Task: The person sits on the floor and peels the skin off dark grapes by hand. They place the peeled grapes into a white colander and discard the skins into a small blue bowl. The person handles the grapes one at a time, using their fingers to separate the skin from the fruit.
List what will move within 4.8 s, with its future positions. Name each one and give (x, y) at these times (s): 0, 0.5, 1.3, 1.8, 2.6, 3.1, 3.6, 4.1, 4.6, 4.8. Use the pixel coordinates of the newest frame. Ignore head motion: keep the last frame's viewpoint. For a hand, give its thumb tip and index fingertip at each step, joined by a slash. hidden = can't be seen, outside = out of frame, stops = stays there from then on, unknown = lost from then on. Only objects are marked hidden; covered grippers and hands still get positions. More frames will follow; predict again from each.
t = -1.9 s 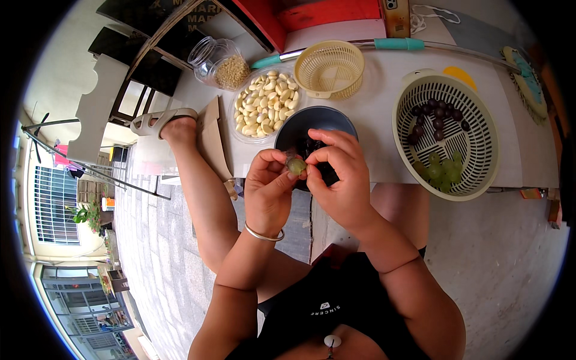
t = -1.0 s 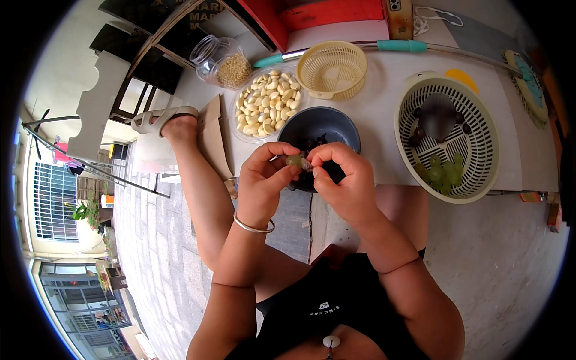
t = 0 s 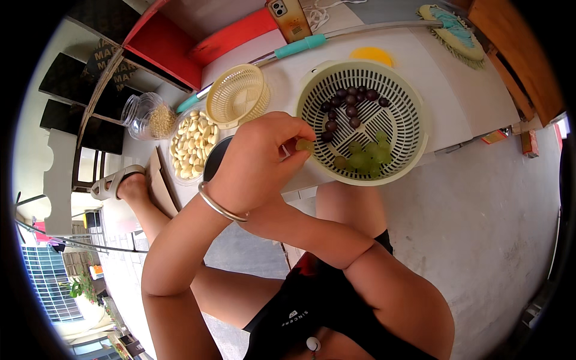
grape: hidden hidden (322, 96) (215, 179) (224, 197) (219, 196) (226, 201) (218, 195) (226, 202) (224, 203)
left hand: (300, 154)/(307, 137) (335, 120)/(342, 110) (310, 109)/(321, 89) (211, 190)/(209, 167) (220, 205)/(219, 182) (225, 206)/(209, 191) (227, 214)/(215, 196) (220, 207)/(208, 191) (224, 212)/(212, 198) (213, 213)/(214, 198)
right hand: (222, 195)/(216, 175) (221, 188)/(221, 177) (226, 193)/(227, 187) (237, 178)/(236, 170) (239, 185)/(237, 182) (234, 195)/(232, 190) (238, 194)/(237, 190) (236, 193)/(236, 188) (239, 195)/(238, 192) (241, 190)/(241, 186)

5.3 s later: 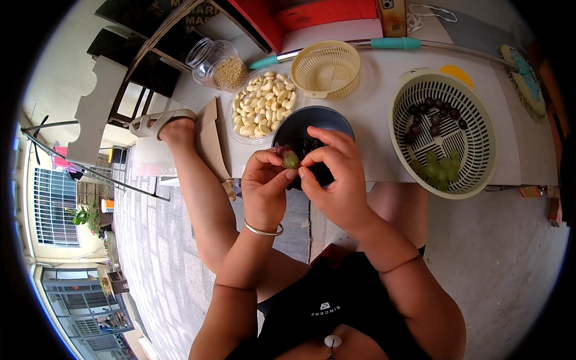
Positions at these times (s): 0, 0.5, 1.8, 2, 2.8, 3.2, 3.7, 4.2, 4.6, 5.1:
grape: (290, 159) (295, 168) (289, 170) (291, 173) (292, 170) (290, 167) (291, 171) (288, 170) (278, 167) (288, 168)
left hand: (292, 173)/(277, 161) (292, 178)/(282, 161) (293, 179)/(287, 162) (294, 184)/(288, 165) (296, 181)/(288, 161) (292, 178)/(285, 157) (285, 179)/(284, 160) (288, 176)/(282, 159) (271, 172)/(269, 159) (291, 177)/(282, 163)

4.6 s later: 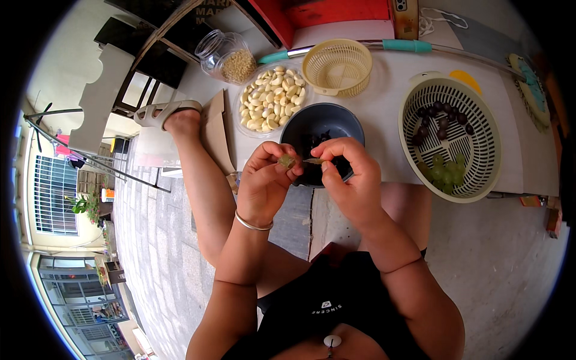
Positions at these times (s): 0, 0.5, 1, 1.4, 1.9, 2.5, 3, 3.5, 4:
grape: (287, 162) (296, 163) (292, 161) (307, 162) (353, 125) hidden hidden hidden hidden
grape: (423, 131) (423, 131) (423, 131) (423, 131) (423, 131) hidden hidden (404, 113) (303, 149)
left hand: (280, 166)/(278, 153) (299, 172)/(291, 158) (294, 171)/(285, 156) (304, 170)/(299, 157) (349, 136)/(351, 116) (433, 161)/(444, 163) (413, 136)/(414, 127) (397, 122)/(409, 101) (303, 161)/(300, 135)
right hand: (324, 166)/(327, 160) (311, 169)/(314, 160) (320, 162)/(324, 155) (320, 160)/(326, 156) (313, 160)/(313, 147) (305, 160)/(306, 145) (302, 154)/(303, 145) (311, 157)/(310, 151) (323, 151)/(326, 145)

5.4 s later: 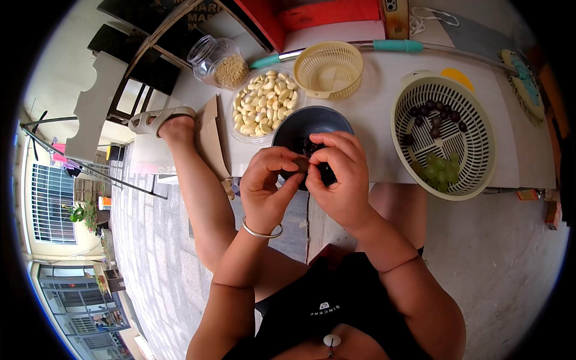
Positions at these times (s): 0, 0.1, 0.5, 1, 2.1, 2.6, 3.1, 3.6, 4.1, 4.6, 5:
grape: (301, 165) (303, 167) (296, 169) (291, 158) (293, 162) (299, 167) (296, 168) (295, 165) (295, 168) (299, 175) (297, 167)
left hand: (301, 176)/(293, 165) (301, 180)/(291, 165) (284, 173)/(290, 155) (285, 168)/(278, 155) (292, 172)/(284, 153) (302, 179)/(287, 153) (293, 175)/(288, 146) (279, 169)/(291, 143) (292, 175)/(284, 149) (289, 173)/(296, 149) (297, 175)/(293, 154)

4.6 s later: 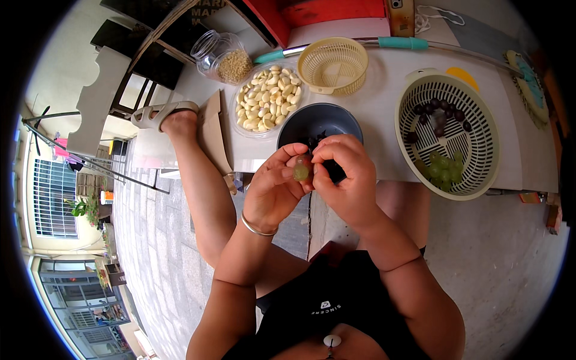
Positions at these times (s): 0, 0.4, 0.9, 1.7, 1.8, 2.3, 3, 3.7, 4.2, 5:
grape: (301, 171) (300, 162) (284, 153) (414, 154) hidden hidden hidden hidden hidden hidden
dark purple grape: (411, 137) (411, 137) (411, 137) (411, 137) (411, 137) (417, 134) (444, 151) stops
grape: (440, 120) (440, 120) (440, 120) (440, 120) (440, 120) (440, 120) (440, 120) (373, 120) (303, 126) (302, 163)
left hand: (291, 168)/(299, 144) (299, 170)/(296, 149) (278, 155)/(282, 142) (406, 143)/(413, 143) (407, 124)/(415, 122) (410, 116)/(413, 116) (309, 122)/(318, 108) (425, 113)/(434, 112) (299, 140)/(297, 114) (301, 173)/(301, 151)
right hand: (319, 165)/(321, 161) (316, 168)/(318, 164) (324, 155)/(324, 152) (314, 150)/(317, 142) (312, 144)/(314, 134) (309, 153)/(309, 136) (301, 176)/(309, 172) (304, 161)/(303, 146) (326, 152)/(330, 148) (316, 159)/(317, 154)

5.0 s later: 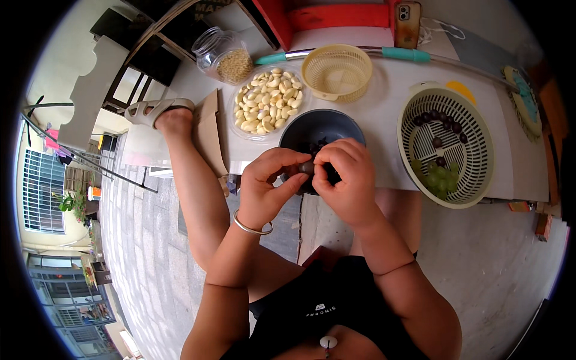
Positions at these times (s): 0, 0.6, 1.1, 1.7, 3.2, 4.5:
grape: (306, 168) (303, 163) (307, 170) (299, 164) (294, 172) (298, 171)
left hand: (303, 178)/(305, 156) (298, 173)/(295, 152) (305, 184)/(298, 163) (292, 175)/(289, 153) (281, 171)/(288, 159) (296, 177)/(295, 160)

